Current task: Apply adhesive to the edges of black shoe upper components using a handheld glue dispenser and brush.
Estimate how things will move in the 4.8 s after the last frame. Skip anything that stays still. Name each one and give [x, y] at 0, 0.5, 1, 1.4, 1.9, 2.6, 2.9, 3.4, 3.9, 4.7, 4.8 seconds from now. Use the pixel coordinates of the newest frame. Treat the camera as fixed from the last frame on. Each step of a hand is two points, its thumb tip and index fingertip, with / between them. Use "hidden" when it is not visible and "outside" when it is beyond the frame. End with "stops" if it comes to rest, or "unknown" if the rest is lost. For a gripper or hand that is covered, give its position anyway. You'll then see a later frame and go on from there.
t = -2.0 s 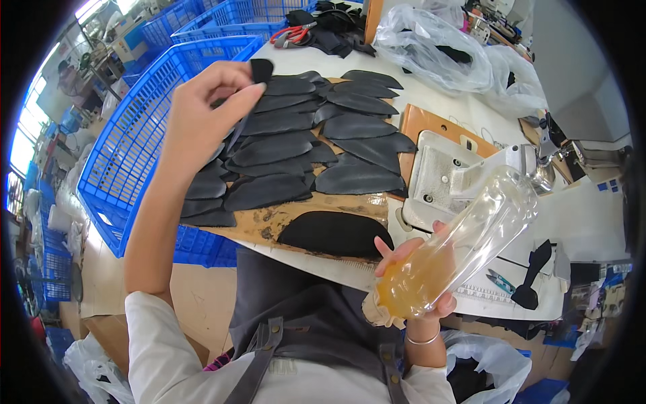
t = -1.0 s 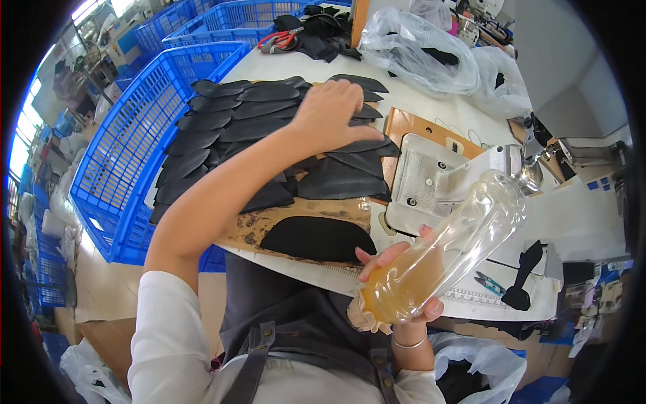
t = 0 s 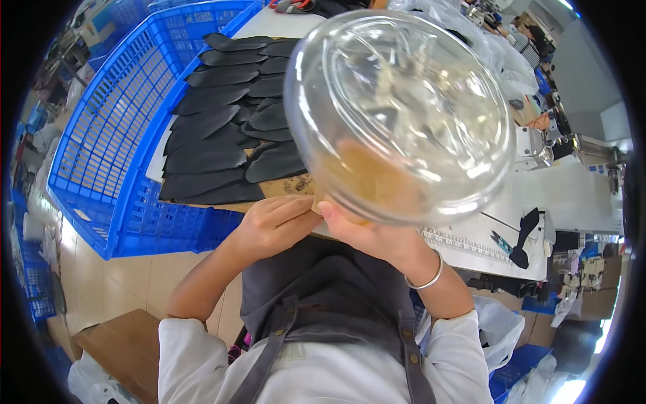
clear plastic glue bottle: [389, 136] [481, 146] [387, 168] [526, 215] [509, 224] [489, 208] [491, 209] [493, 211] [497, 214] [409, 123] [440, 114]
black shoe upper piece: [339, 202] [339, 202] [339, 202] [339, 202] [377, 200] [330, 168] [308, 73] [376, 125] [385, 130] stops
left hand: [311, 219]/[316, 212] [313, 215]/[324, 207] [306, 218]/[315, 210] [328, 215]/[331, 197] [407, 223]/[415, 188] [370, 167]/[360, 159] [355, 89]/[337, 89] [401, 138]/[395, 130] [350, 187]/[353, 176] [312, 216]/[322, 208] [316, 215]/[327, 205]
right hand: [324, 219]/[348, 146] [409, 187]/[454, 150] [345, 225]/[365, 183] [481, 210]/[520, 200] [495, 228]/[510, 208] [479, 252]/[462, 186] [483, 250]/[468, 183] [492, 245]/[475, 185] [488, 245]/[478, 186] [341, 191]/[381, 138] [360, 183]/[401, 133]

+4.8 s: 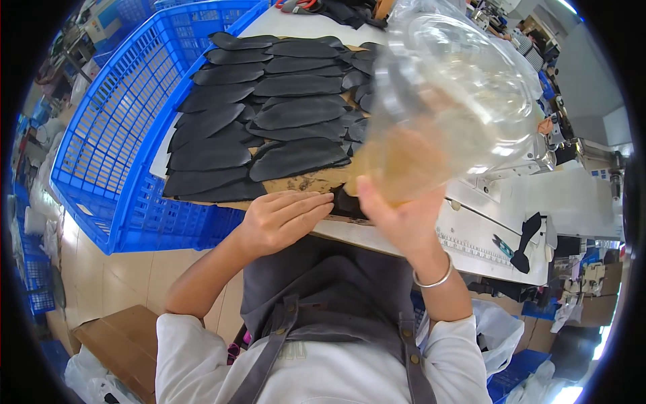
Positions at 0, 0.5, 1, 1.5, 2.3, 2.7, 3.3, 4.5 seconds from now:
clear plastic glue bottle: [439, 116] [430, 157] [519, 213] [512, 229] [500, 215] [493, 213] [489, 219] [486, 214]
black shoe upper piece: [348, 202] [348, 202] [348, 202] [348, 202] [385, 202] [386, 201] [388, 203] [182, 46]
left hand: [315, 215]/[326, 205] [305, 213]/[313, 207] [327, 215]/[328, 206] [413, 222]/[418, 192] [409, 216]/[402, 195] [409, 211]/[402, 195] [411, 211]/[408, 201] [168, 15]/[170, 18]
right hand: [359, 183]/[400, 134] [337, 224]/[360, 178] [483, 214]/[520, 203] [488, 227]/[511, 208] [498, 244]/[484, 188] [495, 246]/[477, 186] [490, 253]/[473, 190] [493, 249]/[471, 188]

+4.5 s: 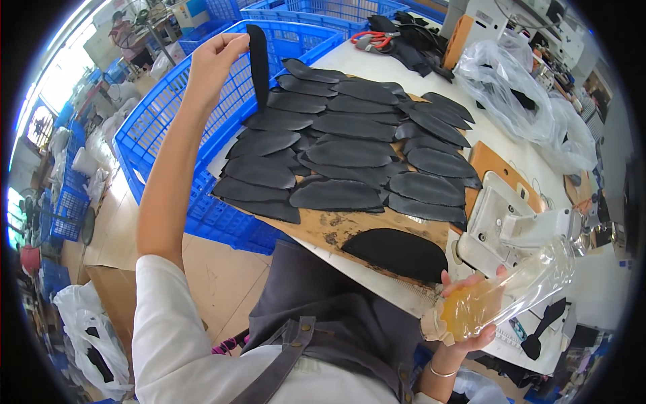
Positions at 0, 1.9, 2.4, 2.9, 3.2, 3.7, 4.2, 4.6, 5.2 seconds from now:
clear plastic glue bottle: [503, 291] [477, 215] [438, 190] [528, 288] [434, 223] [528, 311] [529, 312] [504, 291] [503, 287]
black shoe upper piece: [258, 67] [295, 102] stops
black shoe upper piece: [396, 252] [396, 252] [396, 252] [396, 252] [396, 252] [396, 252] [423, 254] [415, 252] [364, 79]
left hand: [245, 37]/[248, 40] [342, 252]/[351, 246] [340, 251]/[351, 247] [341, 250]/[351, 247] [335, 249]/[341, 246] [405, 266]/[411, 248] [434, 273]/[443, 252] [429, 257]/[426, 246] [368, 83]/[359, 79]
right hand: [497, 328]/[498, 261] [381, 253]/[447, 198] [366, 236]/[402, 200] [433, 278]/[505, 249] [364, 272]/[395, 231] [510, 300]/[540, 293] [516, 316]/[538, 289] [494, 327]/[497, 256] [489, 325]/[499, 256]

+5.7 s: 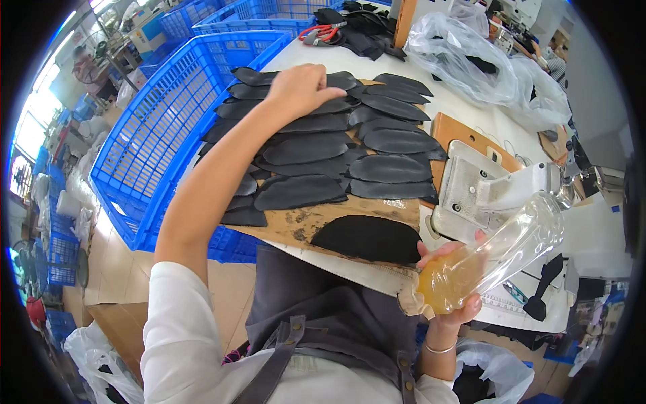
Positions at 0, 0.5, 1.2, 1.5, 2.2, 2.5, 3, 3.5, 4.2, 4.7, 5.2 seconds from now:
clear plastic glue bottle: [487, 256] [470, 213] [446, 169] [528, 241] [532, 259] [523, 274] [521, 271] [484, 252] [484, 251] [485, 252] [432, 188]
black shoe upper piece: [366, 238] [366, 238] [366, 238] [366, 238] [366, 238] [366, 238] [408, 238] [378, 229] [319, 123] [313, 131] [313, 131]
left hand: [336, 97]/[317, 94] [310, 247]/[321, 238] [310, 246]/[323, 241] [309, 245]/[322, 240] [320, 244]/[321, 238] [401, 257]/[409, 236] [410, 251]/[415, 232] [395, 229]/[387, 221] [338, 126]/[329, 121] [332, 132]/[316, 124] [312, 248]/[321, 239]
right hand: [482, 295]/[477, 225] [398, 255]/[467, 185] [354, 230]/[384, 194] [451, 245]/[513, 223] [486, 252]/[529, 244] [506, 272]/[529, 255] [508, 277]/[526, 252] [471, 297]/[469, 224] [476, 294]/[471, 222] [480, 293]/[476, 222] [340, 252]/[404, 171]

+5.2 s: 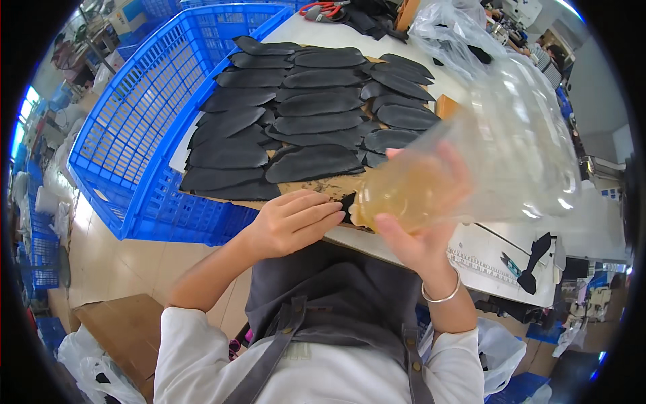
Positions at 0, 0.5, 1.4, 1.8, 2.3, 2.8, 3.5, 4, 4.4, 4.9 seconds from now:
clear plastic glue bottle: [466, 162] [438, 143] [508, 200] [523, 244] [522, 246] [516, 238] [495, 231] stops
black shoe upper piece: [348, 207] [348, 207] [348, 207] [348, 207] [421, 211] [417, 213] [417, 216] [421, 217] [264, 116] [315, 132]
left hand: [324, 224]/[337, 214] [320, 224]/[334, 215] [317, 222]/[332, 215] [406, 225]/[411, 209] [422, 224]/[429, 204] [422, 219]/[427, 205] [427, 219]/[426, 207] [427, 216]/[424, 207] [253, 76]/[261, 81] [352, 129]/[343, 123]
right hand: [373, 225]/[438, 144] [364, 210]/[383, 173] [427, 227]/[466, 194] [506, 239]/[527, 229] [510, 245]/[524, 228] [508, 269]/[505, 211] [489, 274]/[474, 204] [496, 270]/[477, 203] stops

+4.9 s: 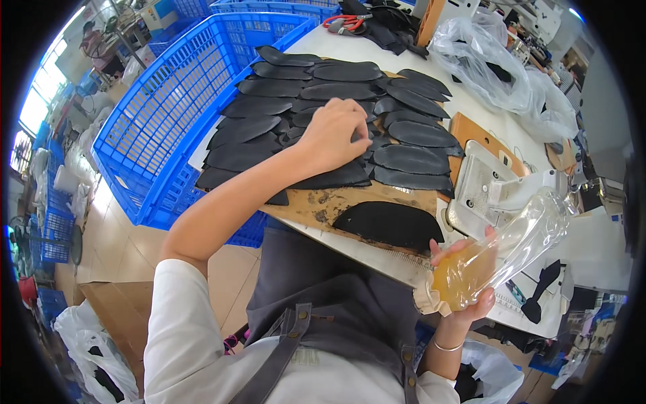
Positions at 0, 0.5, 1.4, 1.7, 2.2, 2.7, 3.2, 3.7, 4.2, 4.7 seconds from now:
clear plastic glue bottle: [497, 250] [508, 251] [493, 198] [475, 196] [455, 185] [533, 244] [521, 252] [514, 261] [511, 261] [508, 262]
black shoe upper piece: [389, 224] [389, 224] [389, 224] [389, 224] [367, 227] [390, 230] [388, 231] [377, 236] [373, 240] [384, 235]
left hand: [363, 142]/[355, 136] [354, 178]/[344, 162] [337, 237]/[330, 230] [338, 241]/[341, 227] [349, 239]/[369, 209] [350, 257]/[367, 203] [375, 257]/[390, 204] [415, 235]/[430, 227] [412, 240]/[428, 224] [406, 229]/[412, 216]
right hand: [495, 291]/[485, 223] [503, 288]/[504, 223] [464, 218]/[498, 168] [436, 222]/[478, 165] [447, 210]/[450, 156] [539, 282]/[534, 211] [522, 273]/[522, 224] [515, 282]/[515, 234] unknown

